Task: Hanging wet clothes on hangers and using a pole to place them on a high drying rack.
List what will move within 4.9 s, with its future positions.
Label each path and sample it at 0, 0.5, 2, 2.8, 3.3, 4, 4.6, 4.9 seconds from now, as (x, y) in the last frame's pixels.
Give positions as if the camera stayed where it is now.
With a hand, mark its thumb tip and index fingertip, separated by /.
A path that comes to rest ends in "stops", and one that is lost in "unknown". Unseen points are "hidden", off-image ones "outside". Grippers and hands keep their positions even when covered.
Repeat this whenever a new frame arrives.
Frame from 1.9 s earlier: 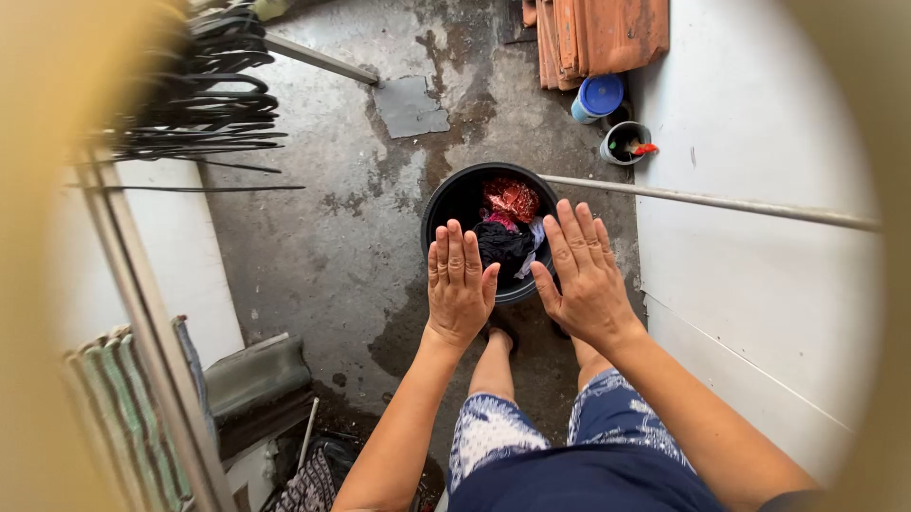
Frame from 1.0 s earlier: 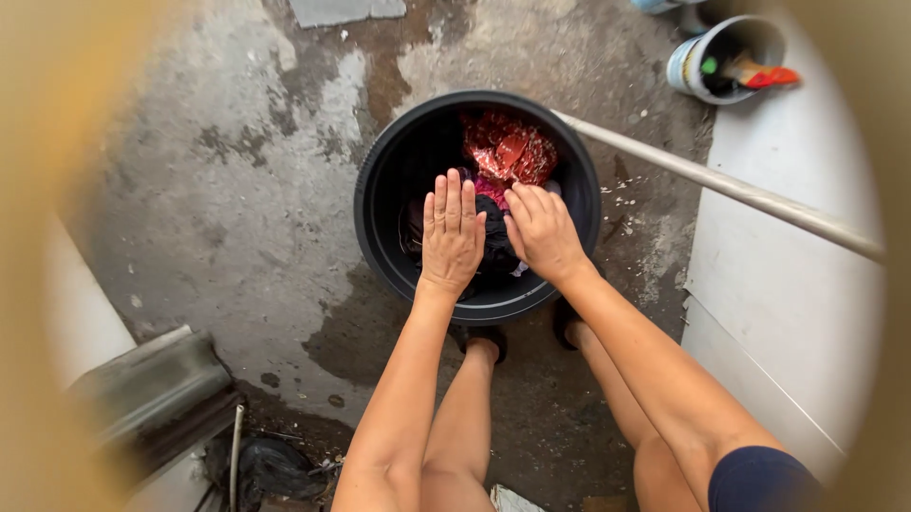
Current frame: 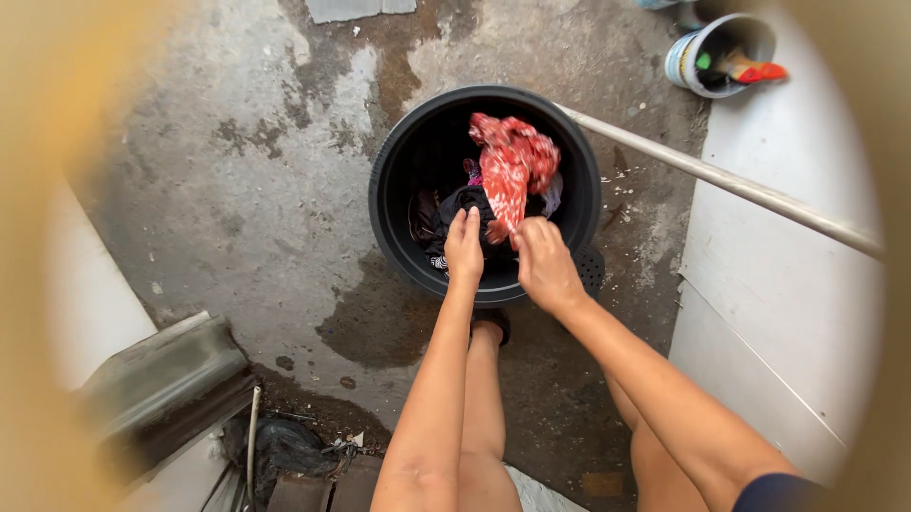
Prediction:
red patterned shorts: (511, 164) (509, 280) (593, 466) (579, 410) (600, 408) (575, 379) (501, 483) outside
left hand: (472, 211)/(464, 207) (490, 302)/(490, 270) (519, 425)/(518, 398) outside outside outside/(477, 500) (446, 465)/(458, 458) (433, 488)/(428, 490)
right hand: (519, 239)/(519, 232) (519, 432)/(514, 418) outside (667, 374)/(676, 353) (706, 348)/(685, 300) (705, 386)/(690, 326) outside outside

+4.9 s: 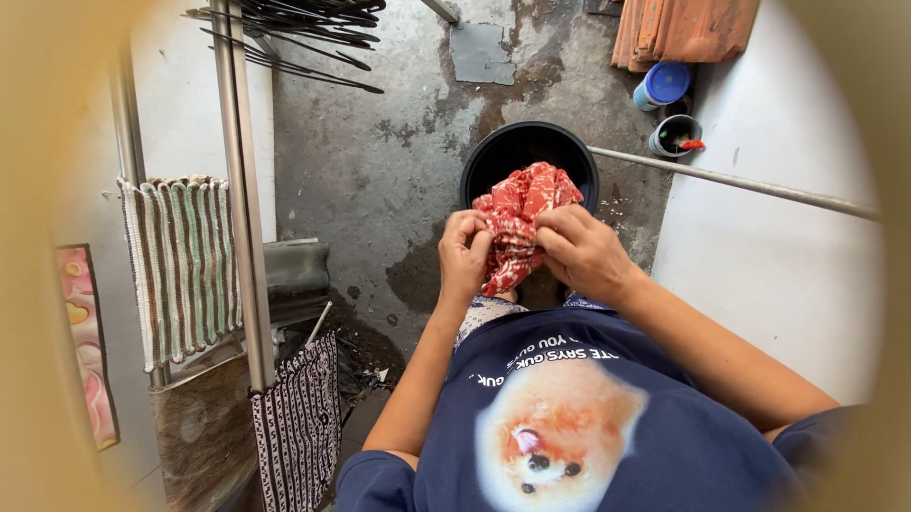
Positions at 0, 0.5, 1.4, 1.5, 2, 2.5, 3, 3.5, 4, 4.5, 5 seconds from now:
red patterned shorts: (521, 220) (546, 243) (530, 207) (530, 198) (531, 222) (521, 226) (550, 195) (530, 211) (525, 207) (526, 225) (548, 230)
left hand: (487, 231)/(484, 233) (512, 245)/(522, 236) (442, 211)/(427, 220) (446, 206)/(441, 213) (491, 218)/(517, 213) (484, 226)/(508, 211) (453, 226)/(443, 212) (406, 207)/(401, 206) (411, 226)/(412, 217) (462, 211)/(461, 219) (524, 207)/(541, 213)
right hand: (537, 253)/(537, 233) (560, 226)/(564, 205) (607, 200)/(640, 184) (607, 188)/(637, 183) (563, 237)/(557, 192) (567, 240)/(563, 213) (628, 171)/(613, 158) (653, 207)/(655, 191) (634, 197)/(625, 183) (538, 218)/(522, 210) (556, 255)/(534, 239)

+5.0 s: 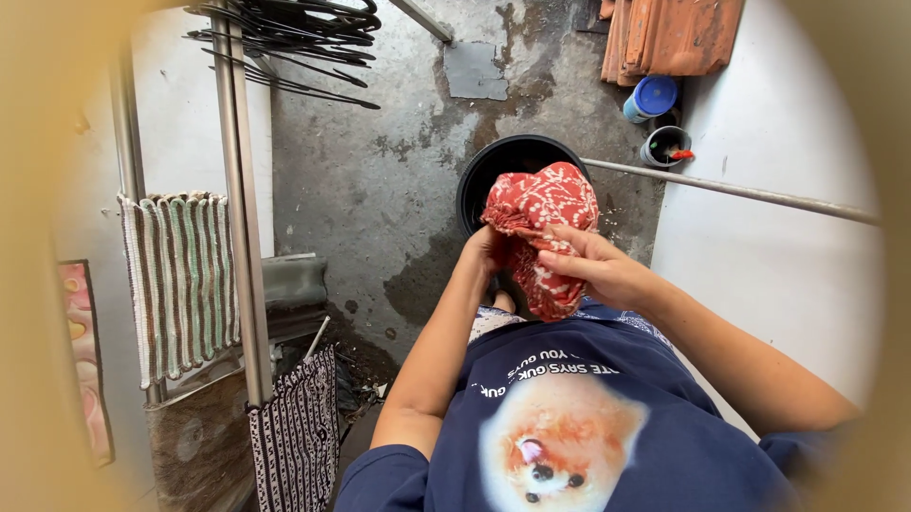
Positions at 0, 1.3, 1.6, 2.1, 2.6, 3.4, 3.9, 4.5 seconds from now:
red patterned shorts: (541, 232) (520, 211) (531, 179) (524, 202) (522, 193) (515, 217) (547, 238) (525, 242)
left hand: (517, 210)/(534, 216) (410, 221)/(414, 207) (410, 218)/(416, 199) (404, 235)/(408, 213) (409, 238)/(401, 209) (400, 244)/(401, 223) (540, 262)/(549, 237) (513, 243)/(527, 243)
right hand: (549, 255)/(527, 240) (615, 207)/(618, 167) (640, 206)/(652, 155) (644, 211)/(646, 170) (649, 227)/(650, 177) (611, 226)/(614, 178) (525, 209)/(549, 187) (591, 191)/(611, 196)

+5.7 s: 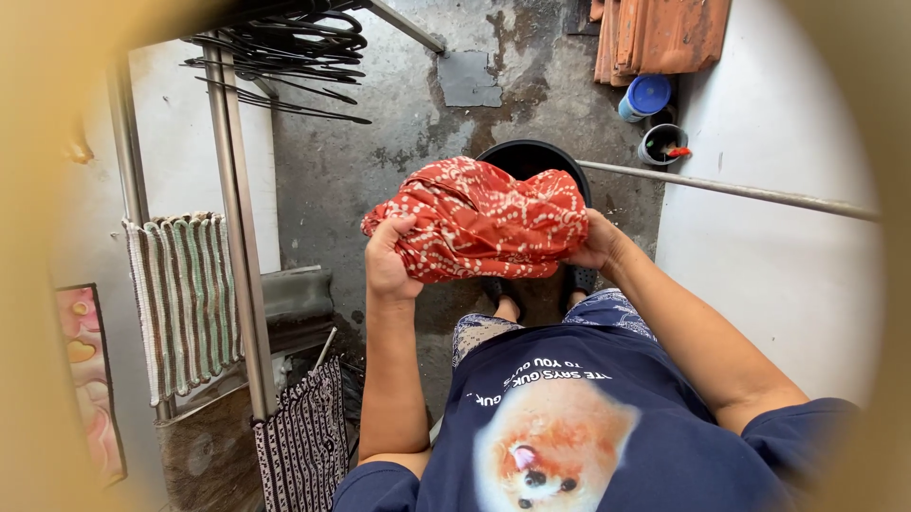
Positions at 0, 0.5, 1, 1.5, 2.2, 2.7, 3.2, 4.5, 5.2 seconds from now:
red patterned shorts: (481, 220) (487, 222) (459, 242) (509, 255) (531, 203) (520, 169) (504, 161) (412, 233) (314, 124)
left hand: (404, 218)/(421, 209) (394, 229)/(405, 228) (517, 271)/(510, 271) (510, 268)/(511, 267) (471, 202)/(458, 188) (395, 188)/(405, 179) (388, 191)/(392, 177) (426, 222)/(406, 196) (326, 151)/(294, 126)
right hand: (559, 209)/(532, 214) (609, 203)/(603, 197) (480, 237)/(495, 237) (507, 235)/(507, 233) (575, 188)/(563, 182) (676, 107)/(653, 90) (645, 147)/(636, 111) (415, 249)/(398, 214) (328, 67)/(315, 39)

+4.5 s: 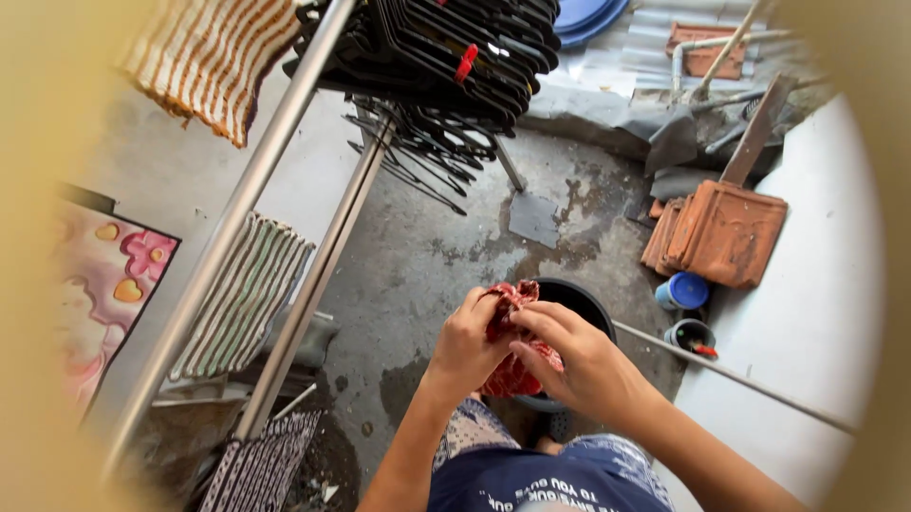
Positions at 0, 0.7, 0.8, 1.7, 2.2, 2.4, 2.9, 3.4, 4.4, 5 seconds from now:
red patterned shorts: (510, 338) (454, 217) (449, 211) (462, 224) (458, 226) (455, 221) (455, 217) (499, 274) (673, 428) (589, 403)
black plastic hanger: hidden hidden hidden (445, 107) (448, 169) (439, 154) (464, 168) (536, 263) (794, 411) (829, 501)
left hand: (518, 331)/(509, 302) (456, 241)/(437, 213) (452, 234)/(431, 208) (434, 235)/(436, 224) (444, 236)/(430, 208) (446, 234)/(431, 204) (446, 242)/(435, 209) (512, 296)/(494, 264) (551, 399)/(564, 376) (547, 403)/(560, 352)
right hand: (516, 356)/(514, 320) (492, 183)/(494, 162) (487, 164)/(489, 142) (474, 119)/(475, 102) (486, 187)/(495, 166) (492, 185)/(479, 153) (521, 207)/(530, 187) (590, 321)/(591, 280) (808, 478)/(812, 455) outside

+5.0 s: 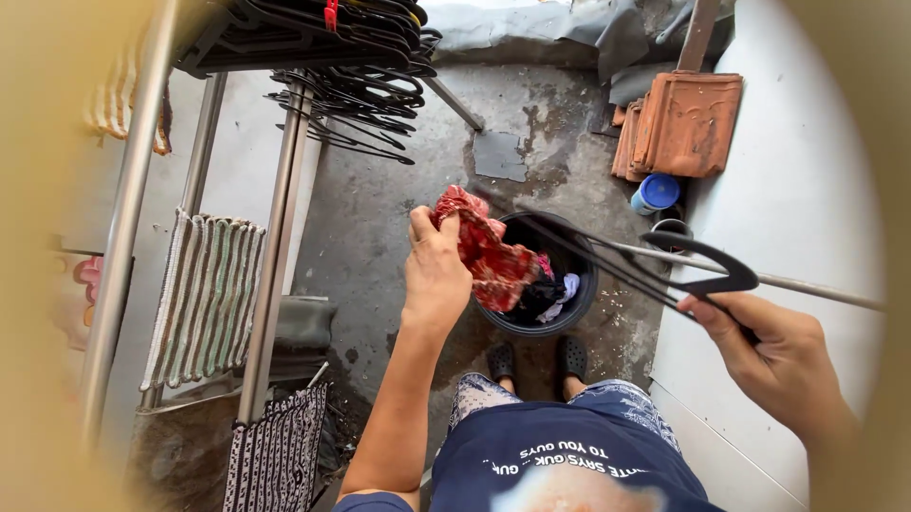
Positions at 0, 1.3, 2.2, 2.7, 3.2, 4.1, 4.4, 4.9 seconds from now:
red patterned shorts: (485, 253) (460, 256) (491, 301) (506, 282) (536, 284) (548, 293) (548, 297) (582, 281)
black plastic hanger: (662, 282) (534, 277) (544, 296) (509, 276) (526, 260) (555, 278) (565, 283) (600, 241)
left hand: (452, 259)/(454, 213) (512, 273)/(509, 244) (498, 297)/(481, 283) (462, 279)/(447, 265) (470, 270)/(453, 255) (505, 276)/(492, 259) (510, 271)/(504, 259) (519, 250)/(480, 206)
right hand: (701, 310)/(695, 301) (595, 302)/(589, 293) (544, 275)/(551, 262) (607, 256)/(606, 252) (682, 243)/(681, 240) (642, 282)/(635, 251) (611, 311)/(594, 272) (650, 265)/(651, 258)

